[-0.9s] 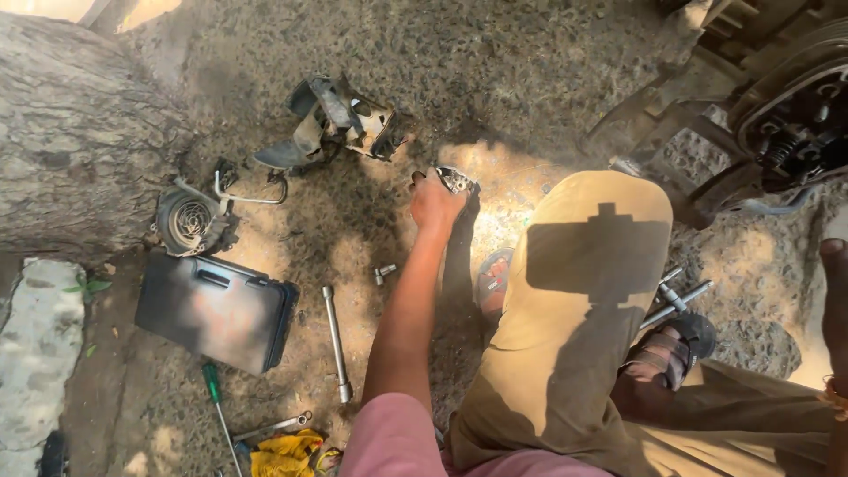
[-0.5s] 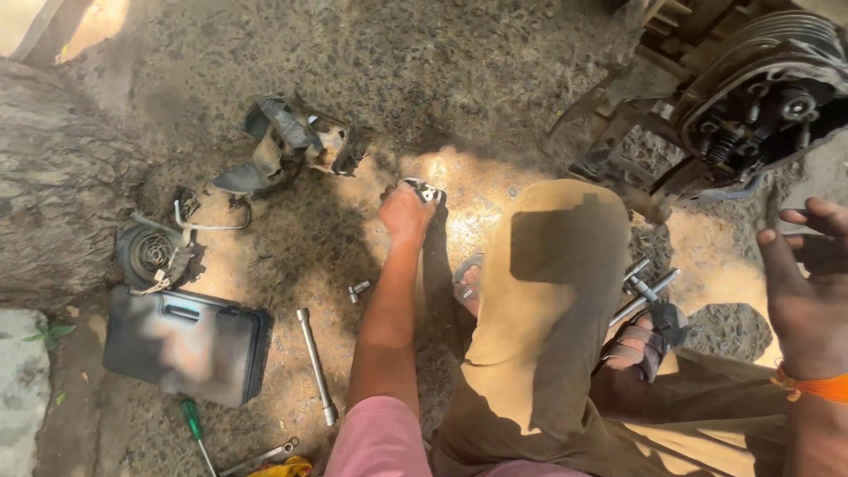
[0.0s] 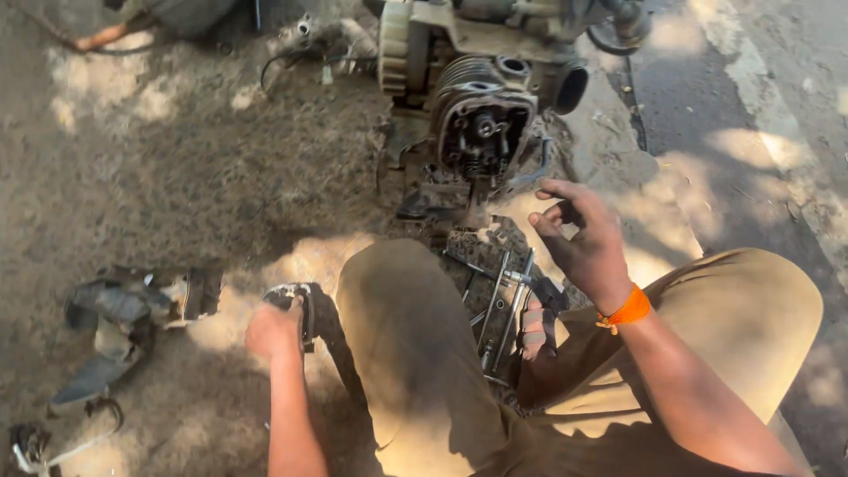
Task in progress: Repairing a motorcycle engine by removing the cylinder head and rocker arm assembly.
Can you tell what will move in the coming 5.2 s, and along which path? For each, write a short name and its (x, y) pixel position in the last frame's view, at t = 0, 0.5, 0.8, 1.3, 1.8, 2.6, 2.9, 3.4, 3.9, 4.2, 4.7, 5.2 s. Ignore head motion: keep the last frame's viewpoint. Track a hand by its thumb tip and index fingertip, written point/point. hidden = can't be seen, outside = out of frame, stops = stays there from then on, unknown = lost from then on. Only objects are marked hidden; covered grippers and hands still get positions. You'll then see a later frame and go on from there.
metal rocker arm assembly: (290, 305) (302, 296) (310, 289) (310, 289) (310, 289) (310, 289) (310, 289) (310, 289) hidden hidden hidden hidden
cylinder head with valve springs: (485, 134) (485, 134) (485, 134) (480, 134) (478, 134) (476, 146) (472, 146) (470, 153) (465, 168) (474, 188) (472, 187) (475, 174)
left hand: (301, 298)/(272, 317) (296, 178)/(252, 164) (453, 175)/(434, 165) (431, 152)/(426, 137) (457, 150)/(422, 137) (469, 162)/(433, 149) (451, 143)/(438, 149) (442, 130)/(437, 137) (441, 135)/(435, 143) (448, 146)/(428, 149) (444, 157)/(419, 152) (449, 150)/(435, 149)
right hand: (535, 216)/(550, 181) (537, 214)/(547, 184) (530, 193)/(538, 169) (524, 165)/(530, 137) (516, 149)/(522, 149) (520, 161)/(525, 157) (515, 159)/(522, 155) (514, 149)/(520, 134) (509, 159)/(512, 142) (518, 169)/(526, 155) (520, 185)/(521, 164) (518, 181)/(524, 151)

